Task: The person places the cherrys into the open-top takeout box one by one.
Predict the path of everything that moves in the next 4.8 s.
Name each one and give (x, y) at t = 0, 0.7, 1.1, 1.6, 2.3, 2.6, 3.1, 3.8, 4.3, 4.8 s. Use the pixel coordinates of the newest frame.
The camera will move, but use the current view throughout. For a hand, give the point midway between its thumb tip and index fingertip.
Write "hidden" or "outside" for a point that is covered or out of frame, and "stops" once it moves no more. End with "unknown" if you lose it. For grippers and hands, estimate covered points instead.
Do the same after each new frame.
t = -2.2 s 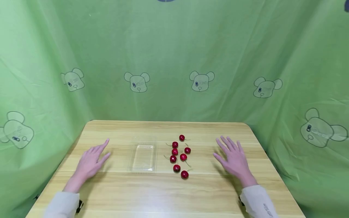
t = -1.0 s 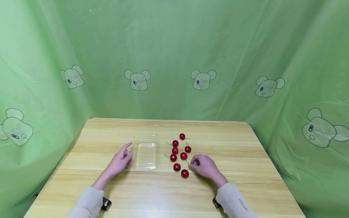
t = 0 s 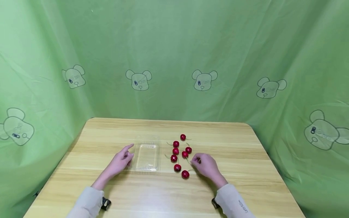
clear plastic takeout box: (148, 156) (148, 156) (149, 156) (149, 157) (150, 157) (151, 157) (155, 158) (156, 155) (159, 154) (156, 154)
red cherry: (185, 154) (186, 153) (183, 150) (171, 147) (152, 146) (151, 146) (149, 146) (152, 144) (154, 143) (150, 144)
left hand: (143, 149) (143, 149) (144, 149) (145, 150) (147, 150) (150, 151) (152, 155) (153, 155) (157, 155) (153, 156)
right hand: (199, 162) (201, 157) (198, 154) (186, 151) (168, 149) (165, 148) stops

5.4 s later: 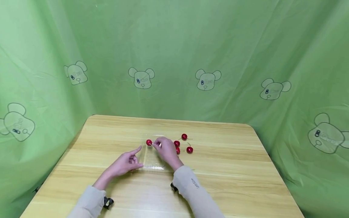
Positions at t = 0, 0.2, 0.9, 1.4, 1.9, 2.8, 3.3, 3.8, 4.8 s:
right hand: (162, 144) (161, 144) (160, 145) (161, 146) (166, 143) (193, 141) (200, 144) (201, 144) (203, 147)

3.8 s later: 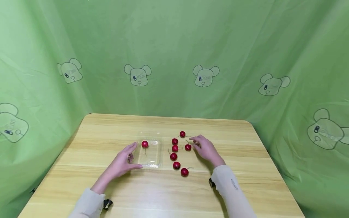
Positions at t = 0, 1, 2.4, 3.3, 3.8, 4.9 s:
red cherry: (188, 148) (188, 147) (179, 140) (156, 137) (151, 138) (151, 143)
right hand: (199, 142) (201, 145) (194, 140) (171, 138) (166, 138) (165, 141)

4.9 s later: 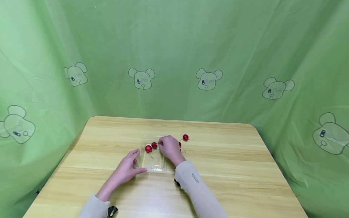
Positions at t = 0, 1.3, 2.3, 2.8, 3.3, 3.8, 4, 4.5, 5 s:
red cherry: (185, 137) (185, 137) (185, 138) (185, 140) (185, 137) (184, 136) (183, 134) (169, 136) (162, 140)
right hand: (167, 144) (196, 133) (200, 141) (201, 142) (201, 142) (201, 140) (199, 138) (187, 140) (179, 143)

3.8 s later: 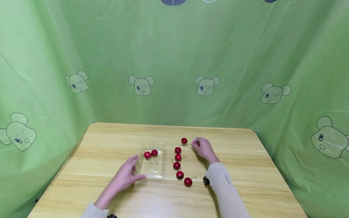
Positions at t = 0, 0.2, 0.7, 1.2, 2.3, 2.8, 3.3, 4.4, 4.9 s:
red cherry: (184, 140) (182, 139) (169, 141) (161, 145) (159, 153) (159, 154) (157, 157) stops
right hand: (200, 144) (199, 143) (186, 145) (178, 148) (171, 149) (170, 151) (175, 146) (202, 159) (203, 176)

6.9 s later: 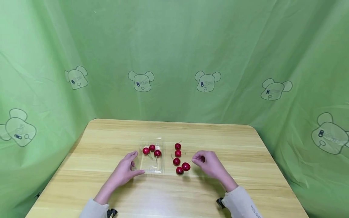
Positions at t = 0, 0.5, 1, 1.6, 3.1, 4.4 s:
red cherry: (186, 167) (178, 162) (164, 158) (153, 156) stops
right hand: (200, 160) (193, 155) (179, 150) (168, 148) (166, 146) (191, 142)

